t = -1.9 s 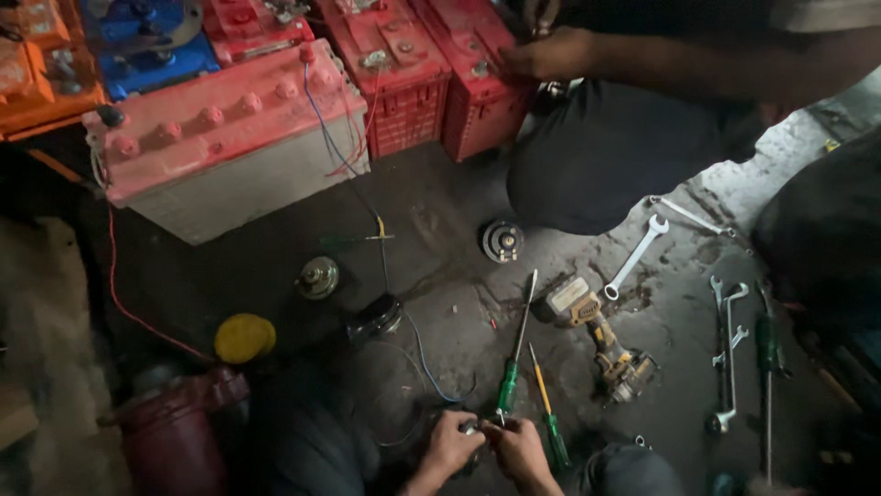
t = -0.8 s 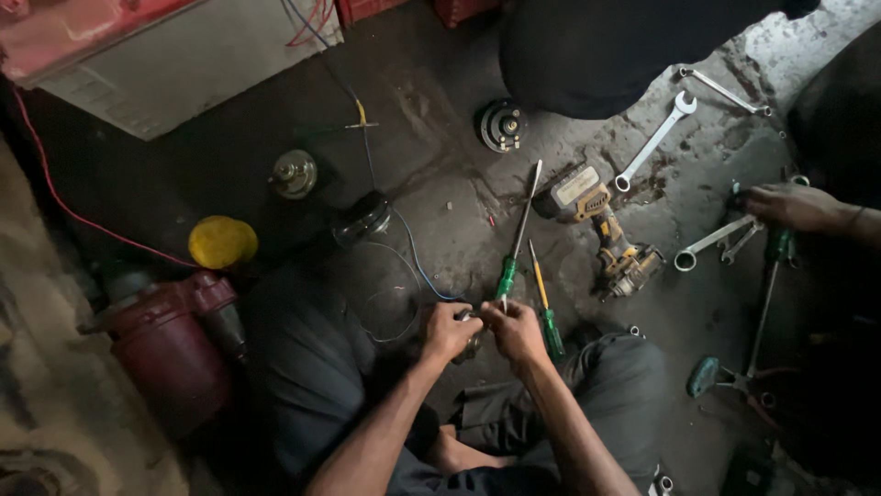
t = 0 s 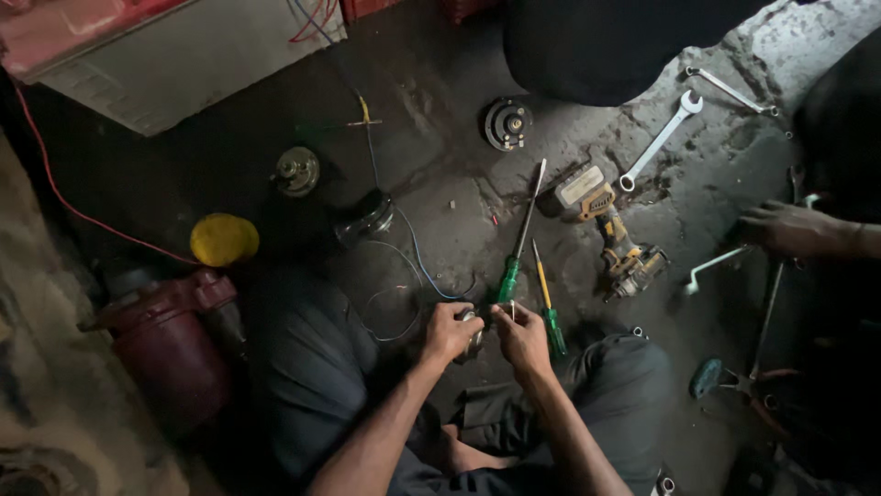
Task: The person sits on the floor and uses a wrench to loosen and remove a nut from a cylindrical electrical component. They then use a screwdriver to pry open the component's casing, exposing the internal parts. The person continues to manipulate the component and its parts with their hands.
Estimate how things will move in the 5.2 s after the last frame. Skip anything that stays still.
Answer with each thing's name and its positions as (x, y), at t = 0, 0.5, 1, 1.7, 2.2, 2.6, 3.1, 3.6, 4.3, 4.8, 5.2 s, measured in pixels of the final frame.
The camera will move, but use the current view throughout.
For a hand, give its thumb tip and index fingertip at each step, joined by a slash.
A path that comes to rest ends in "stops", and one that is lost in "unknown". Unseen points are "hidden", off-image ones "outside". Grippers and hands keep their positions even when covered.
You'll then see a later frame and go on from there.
round metal horn housing: (471, 328) (462, 340) (458, 325) (452, 313) (449, 304) (452, 317) (449, 326) (456, 325) (469, 346) (466, 352) (468, 359)
black horn base with white diaphragm: hidden hidden (451, 352) (461, 340) (457, 332) (450, 345) (446, 355) (444, 356) (445, 320) hidden hidden
small silver wrench: (512, 311) (503, 325) (493, 350) (519, 334) (518, 334) (484, 326) (482, 330) (491, 332) (511, 320) (527, 311) (512, 319)
left hand: (479, 320)/(472, 310) (457, 305)/(464, 316) (474, 346)/(468, 310) (429, 300)/(473, 299) (420, 281)/(458, 287) (440, 292)/(443, 291) (421, 290)/(431, 297) (430, 291)/(426, 301) (458, 322)/(473, 324) (457, 301)/(486, 330) (464, 309)/(493, 339)
right hand: (497, 304)/(492, 311) (486, 322)/(483, 333) (491, 349)/(490, 351) (534, 317)/(535, 314) (533, 322)/(535, 315) (456, 332)/(472, 321) (463, 344)/(471, 340) (465, 346)/(475, 322) (457, 357)/(477, 343) (535, 314)/(537, 302) (519, 316)/(520, 314)

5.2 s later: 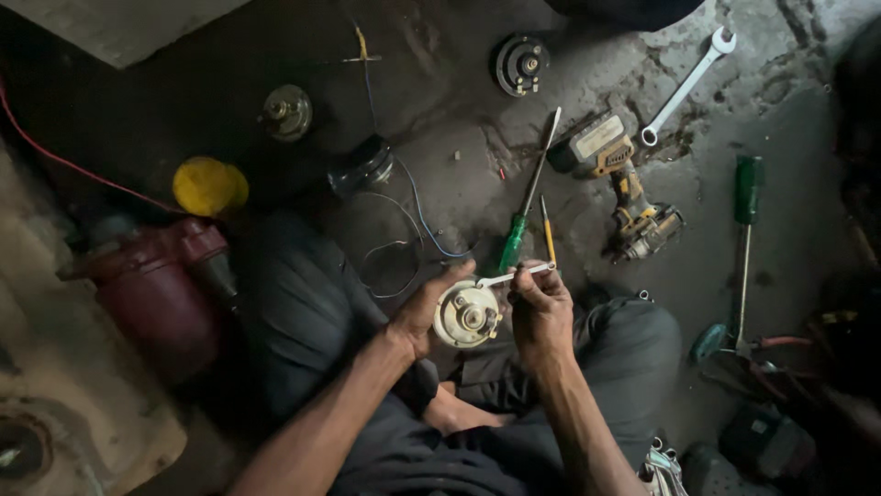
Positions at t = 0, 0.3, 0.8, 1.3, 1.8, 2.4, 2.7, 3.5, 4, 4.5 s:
round metal horn housing: (468, 314) (469, 340) (462, 297) (448, 287) (445, 289) (442, 288) (442, 286) (445, 287) (446, 290) (448, 279)
black horn base with white diaphragm: hidden hidden (444, 275) (427, 268) (426, 269) hidden hidden hidden (431, 273) (429, 257)
small silver wrench: (515, 274) (484, 270) (501, 283) (496, 253) (477, 264) (479, 260) (481, 257) (485, 265) (469, 293) (475, 285)
left hand: (465, 263)/(494, 295) (470, 269)/(499, 324) (476, 267)/(465, 277) (453, 252)/(445, 269) (446, 250)/(444, 271) (440, 245)/(444, 270) (445, 250)/(446, 243) (441, 246)/(442, 266) (425, 244)/(433, 255) (408, 230)/(466, 255)
right hand: (522, 272)/(524, 269) (487, 267)/(484, 259) (490, 290)/(477, 293) (476, 258)/(468, 261) (469, 267)/(464, 269) (465, 255)/(468, 270) (468, 252)/(461, 263) (472, 260)/(469, 267) (434, 306)/(462, 272) (434, 304)/(473, 261)

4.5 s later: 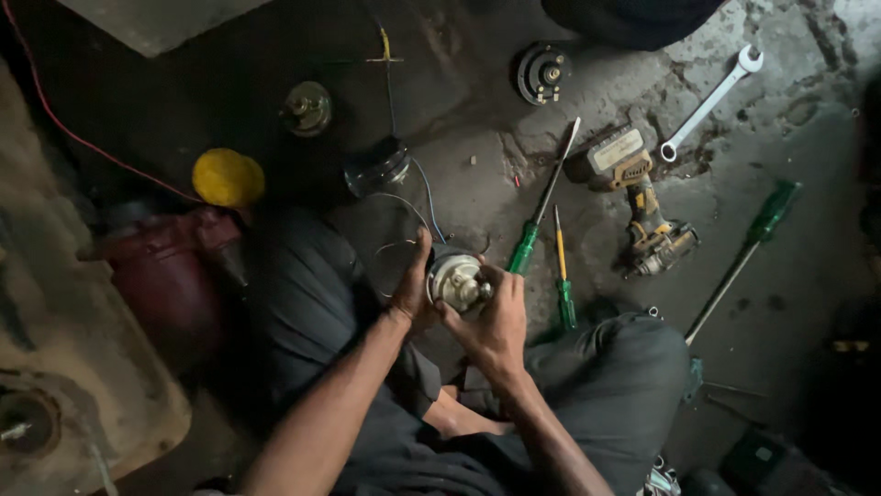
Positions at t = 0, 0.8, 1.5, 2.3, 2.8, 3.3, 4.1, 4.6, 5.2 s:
round metal horn housing: (458, 282) (477, 274) (575, 340) (541, 349) (456, 321) (473, 342) (500, 405) (468, 359) (475, 384)
black horn base with white diaphragm: (440, 259) (452, 265) (494, 203) (469, 192) (478, 175) stops
small silver wrench: (485, 289) (501, 283) (552, 390) (529, 348) (515, 323) (535, 335) hidden hidden (476, 425)
left hand: (421, 231)/(477, 259) (448, 259)/(473, 238) (484, 156)/(486, 165) (488, 176)/(455, 165) (459, 310)/(474, 311) (445, 313)/(485, 326) (464, 371)/(516, 361) (461, 326)/(461, 324) (462, 337)/(468, 327)
right hand: (442, 306)/(484, 266) (462, 293)/(507, 253) (615, 348)/(566, 336) (574, 357)/(535, 341) (490, 312)/(476, 331) (540, 344)/(534, 330) (498, 426)/(533, 426) (484, 414)/(484, 380) (481, 331)/(495, 330)

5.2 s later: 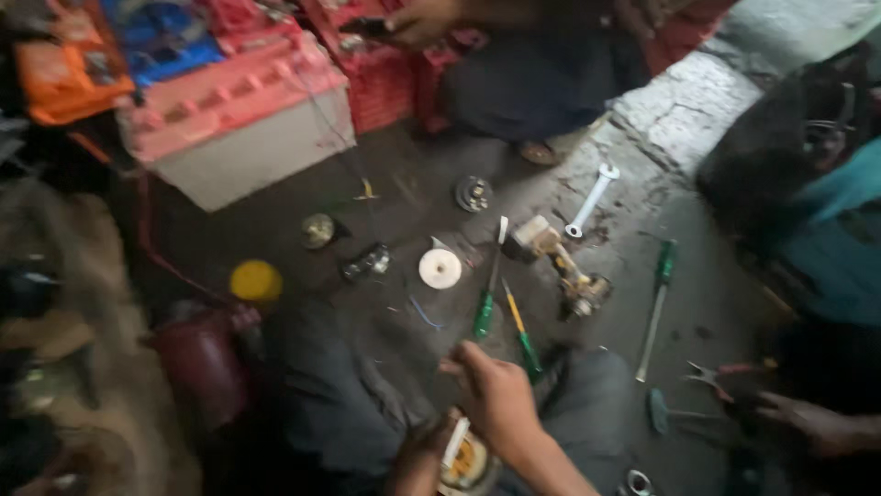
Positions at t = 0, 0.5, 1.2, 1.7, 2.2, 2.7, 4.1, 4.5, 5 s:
round metal horn housing: (465, 460) (448, 376) (425, 417) (394, 412) (395, 419) (392, 407) (382, 457) (395, 448) (400, 430)
small silver wrench: (453, 444) (441, 428) (491, 398) (513, 384) stops
yellow-shaft screwdriver with green handle: (520, 328) (520, 328) (520, 328) (520, 328) (520, 328) (520, 328) (520, 328) (523, 341) (548, 363)
left hand: (445, 410)/(452, 407) (416, 356)/(463, 367) (427, 429)/(426, 384) (401, 392)/(395, 354) (391, 419)/(394, 383) (398, 415)/(399, 388) (375, 425)/(397, 427) (368, 420)/(418, 422) (416, 432)/(414, 417)
right hand: (448, 370)/(460, 369) outside/(374, 493) (508, 345)/(500, 356) (462, 399)/(465, 381) (426, 450)/(441, 426) (429, 437)/(439, 425) (482, 383)/(489, 380) (534, 362)/(546, 357) (559, 383)/(575, 369)

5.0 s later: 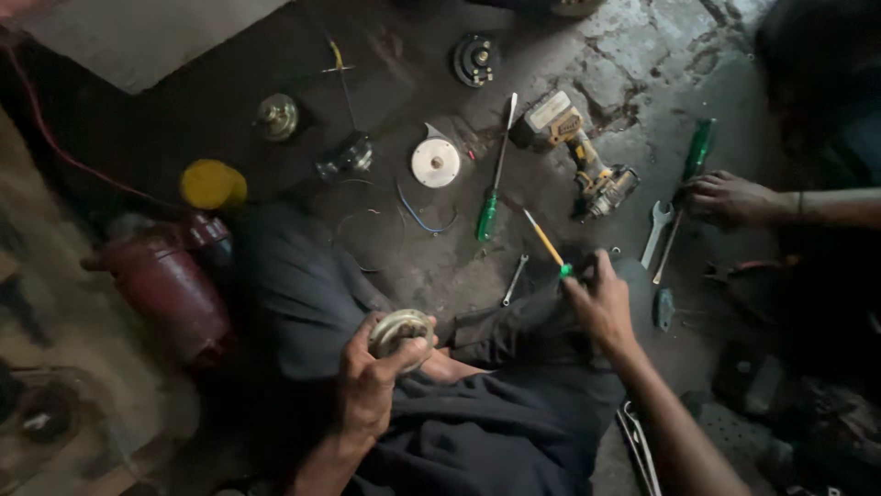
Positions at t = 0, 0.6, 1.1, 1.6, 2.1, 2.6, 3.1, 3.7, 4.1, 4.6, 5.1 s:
round metal horn housing: (401, 339) (398, 332) (391, 327) (401, 337) (442, 351) (435, 327) (442, 345) (442, 354) (441, 374) (436, 341) (443, 348)
small silver wrench: (515, 280) (515, 280) (508, 265) (502, 251) (476, 318) (428, 289) (464, 344) (449, 366) (463, 362) (447, 394) (534, 383)
yellow-shaft screwdriver with green handle: (559, 260) (550, 223) (537, 219) stops
left hand: (419, 343)/(415, 324) (409, 327)/(410, 311) (406, 320)/(403, 307) (423, 345)/(415, 326) (422, 335)/(432, 315) (406, 273)/(444, 283) (409, 298)/(458, 300) (401, 326)/(451, 318) (418, 307)/(447, 364) (401, 280)/(456, 323) (403, 290)/(460, 328)
right hand: (566, 277)/(583, 263) (535, 250)/(555, 227) (501, 277)/(515, 268) (490, 260)/(496, 263) (482, 318)/(473, 316) (456, 310)/(455, 294) (486, 348)/(491, 362) (469, 367)/(454, 392) (493, 331)/(499, 319) (441, 463)/(418, 448) (489, 357)/(500, 354)

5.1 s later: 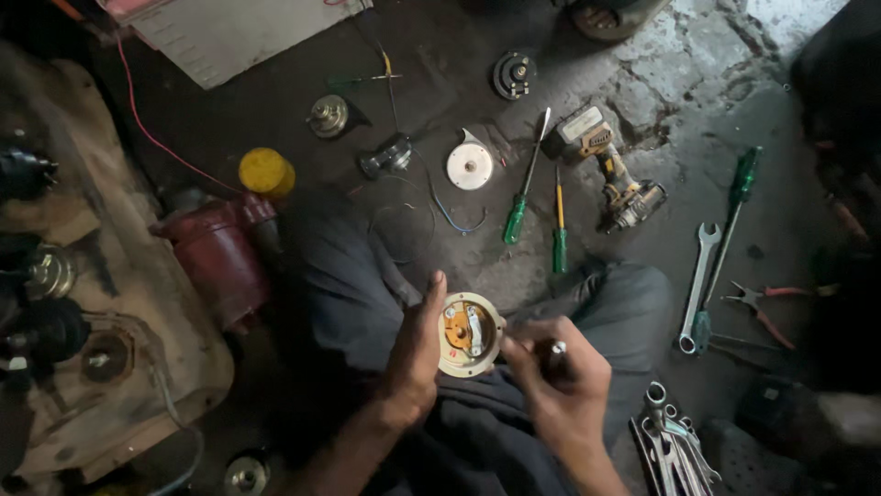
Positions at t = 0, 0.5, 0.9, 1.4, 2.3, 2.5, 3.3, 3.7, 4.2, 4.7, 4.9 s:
round metal horn housing: (467, 335) (469, 338) (469, 329) (472, 280) (464, 291) (466, 293) (465, 290) (467, 291) (462, 292) stops
small silver wrench: (555, 353) (521, 327) (508, 310) (496, 265) (487, 277) (485, 274) (483, 265) (490, 271) (488, 274) (484, 272) (479, 270)
left hand: (433, 276)/(484, 318) (439, 289)/(468, 338) (440, 290)/(467, 319) (453, 248)/(474, 272) (443, 261)/(448, 282) stops
right hand: (511, 346)/(521, 343) (481, 327)/(499, 320) (475, 309)/(482, 310) (476, 269)/(487, 272) (471, 282)/(470, 283) (467, 275)/(478, 279) (463, 270)/(470, 270) (471, 277)/(472, 277) (464, 272)/(474, 286) (463, 273)/(472, 285) (463, 272)/(474, 272)

